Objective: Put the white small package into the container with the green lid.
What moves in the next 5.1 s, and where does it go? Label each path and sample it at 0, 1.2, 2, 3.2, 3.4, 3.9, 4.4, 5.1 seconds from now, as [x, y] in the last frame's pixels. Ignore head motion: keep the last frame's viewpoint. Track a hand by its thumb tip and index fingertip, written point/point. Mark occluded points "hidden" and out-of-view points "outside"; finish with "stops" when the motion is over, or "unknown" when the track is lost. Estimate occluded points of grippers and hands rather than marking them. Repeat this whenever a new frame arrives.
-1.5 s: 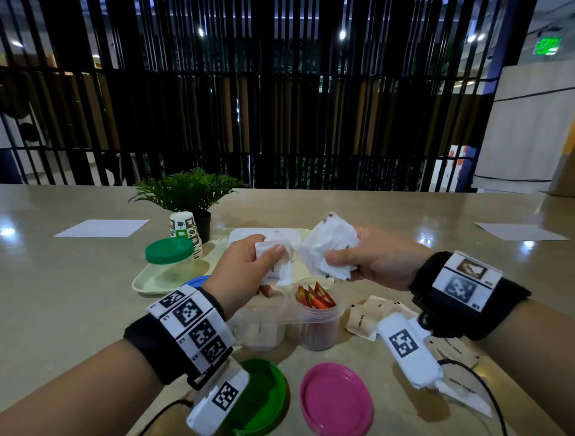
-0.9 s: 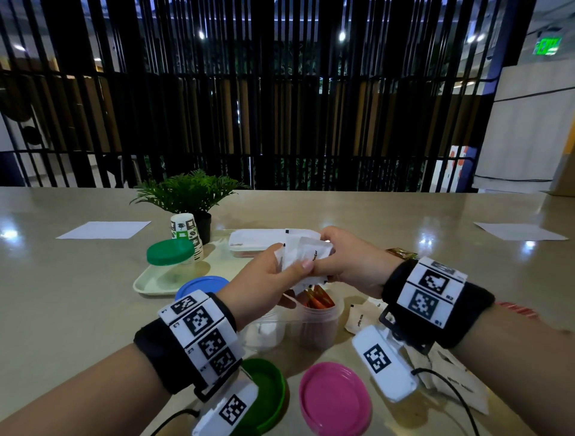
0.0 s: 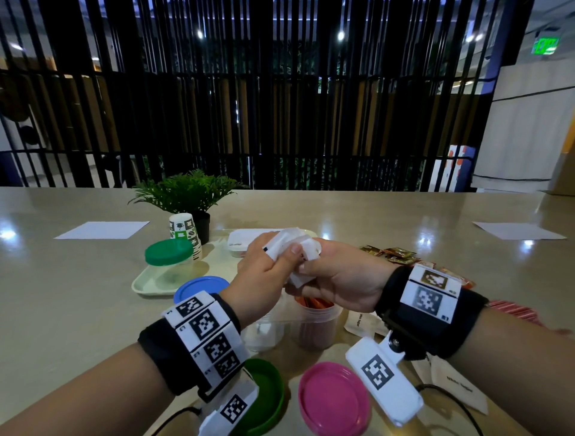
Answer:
bunch of white sugar packets: [293, 251] [305, 242] [307, 260] [301, 261] [292, 245] [248, 262] [249, 268] [264, 278]
left hand: [302, 240]/[306, 236] [271, 226]/[263, 241] [282, 340]/[275, 318] [273, 325]/[270, 317] [270, 323]/[268, 316] [269, 322]/[267, 310] [272, 318]/[272, 306] [271, 318]/[266, 306]
right hand: [297, 271]/[275, 256] [301, 247]/[290, 240] [303, 264]/[293, 255] [299, 266]/[292, 254] [290, 252]/[286, 242] [252, 274]/[252, 273] [260, 276]/[272, 271] [267, 291]/[263, 291]

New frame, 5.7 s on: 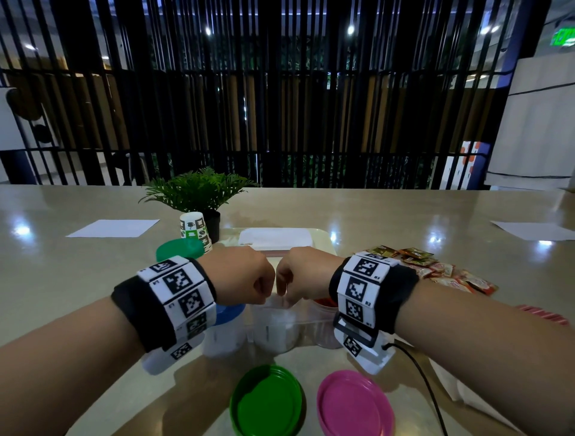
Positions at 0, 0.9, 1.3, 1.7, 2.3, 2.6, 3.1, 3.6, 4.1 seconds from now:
bunch of white sugar packets: hidden hidden hidden [386, 322] [386, 322] [386, 322] [379, 308] [393, 287] [402, 264]
left hand: [264, 295]/[269, 295] [287, 331]/[296, 295] [283, 324]/[290, 310] [292, 326]/[299, 303] [402, 317]/[395, 304] [415, 370]/[396, 354] [420, 388]/[401, 363] [428, 375]/[412, 337] [428, 305]/[381, 220]
right hand: [283, 304]/[280, 295] [311, 284]/[305, 264] [338, 321]/[324, 276] [341, 299]/[332, 264] [393, 299]/[394, 283] [382, 305]/[407, 309] [380, 321]/[373, 296] [398, 288]/[386, 271] [397, 264]/[393, 247]

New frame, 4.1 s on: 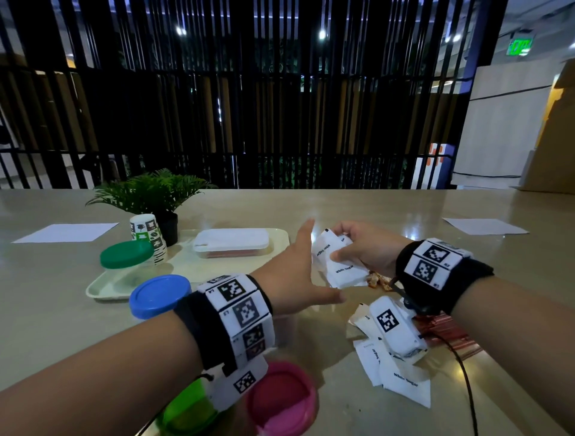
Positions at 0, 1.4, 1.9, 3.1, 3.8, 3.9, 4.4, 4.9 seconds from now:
bunch of white sugar packets: [337, 259] [234, 242] [236, 250] [235, 242] [234, 244] [234, 242] [245, 248] [259, 260]
left hand: [347, 296]/[312, 217] [232, 246]/[238, 232] [233, 244]/[239, 232] [235, 232]/[239, 227] [229, 238]/[240, 239] [233, 242]/[240, 240] [239, 266]/[228, 263] [221, 341]/[227, 288]
right hand: [331, 259]/[326, 243] [238, 234]/[236, 235] [239, 238]/[243, 239] [228, 257]/[212, 249] [228, 251]/[226, 236] [230, 251]/[230, 239] [242, 255]/[247, 247] [257, 268]/[258, 257]

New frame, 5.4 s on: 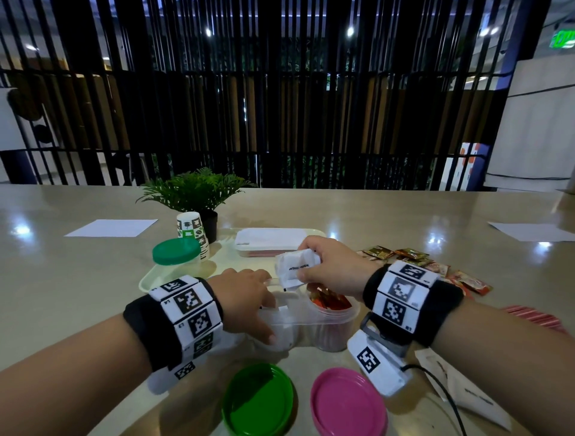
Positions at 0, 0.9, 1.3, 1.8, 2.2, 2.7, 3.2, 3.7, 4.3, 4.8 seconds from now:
bunch of white sugar packets: [296, 268] [270, 291] [274, 296] [277, 306] [282, 308] [270, 304] stops
left hand: [279, 339]/[276, 310] [272, 335]/[273, 305] [265, 332]/[272, 298] [277, 335]/[278, 298] [273, 341]/[274, 308] [232, 327]/[249, 265] [244, 315]/[241, 276] [224, 327]/[256, 273] [238, 317]/[256, 273] [259, 296]/[245, 265]
right hand: [298, 272]/[296, 263] [279, 285]/[277, 279] [275, 287]/[273, 279] [300, 293]/[281, 292] [298, 303]/[286, 304] [287, 304]/[280, 286] [266, 314]/[254, 278] stops

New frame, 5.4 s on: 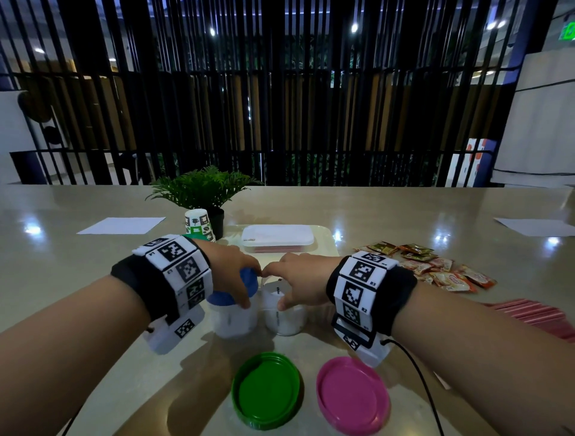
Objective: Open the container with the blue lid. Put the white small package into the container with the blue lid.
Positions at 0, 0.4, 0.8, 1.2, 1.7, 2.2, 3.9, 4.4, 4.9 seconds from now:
round blue lid: [235, 288] [217, 283] [198, 349] [194, 366] [209, 359] [206, 369] [217, 364] stops
left hand: [249, 304]/[259, 272] [253, 295]/[233, 262] [213, 378]/[214, 323] [196, 405]/[223, 336] [207, 395]/[236, 323] [199, 406]/[230, 334] [461, 368]/[425, 351] [472, 377]/[456, 346] unknown
right hand: [275, 306]/[261, 270] [275, 304]/[264, 268] [276, 303]/[264, 268] [276, 303]/[265, 268] [275, 303]/[265, 268] [275, 302]/[265, 267] [484, 388]/[441, 326] [472, 385]/[433, 327] [476, 361]/[454, 340]

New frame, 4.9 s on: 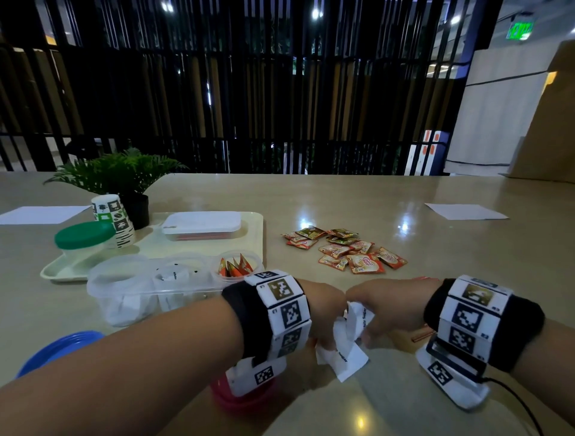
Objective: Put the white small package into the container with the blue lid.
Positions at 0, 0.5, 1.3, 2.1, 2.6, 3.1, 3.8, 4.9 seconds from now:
bunch of white sugar packets: [348, 334] [340, 303] [321, 260] [284, 257] [284, 261] [233, 239] [125, 250] [132, 292]
white sugar packet: hidden hidden [338, 315] [339, 316] [341, 315] [328, 284] [259, 254] [251, 258]
right hand: [358, 336]/[345, 318] [346, 311]/[345, 289] [319, 261]/[321, 264] [337, 326]/[311, 291] [334, 325]/[326, 298] [319, 288]/[324, 279] [251, 253]/[251, 251] [245, 259]/[243, 258]

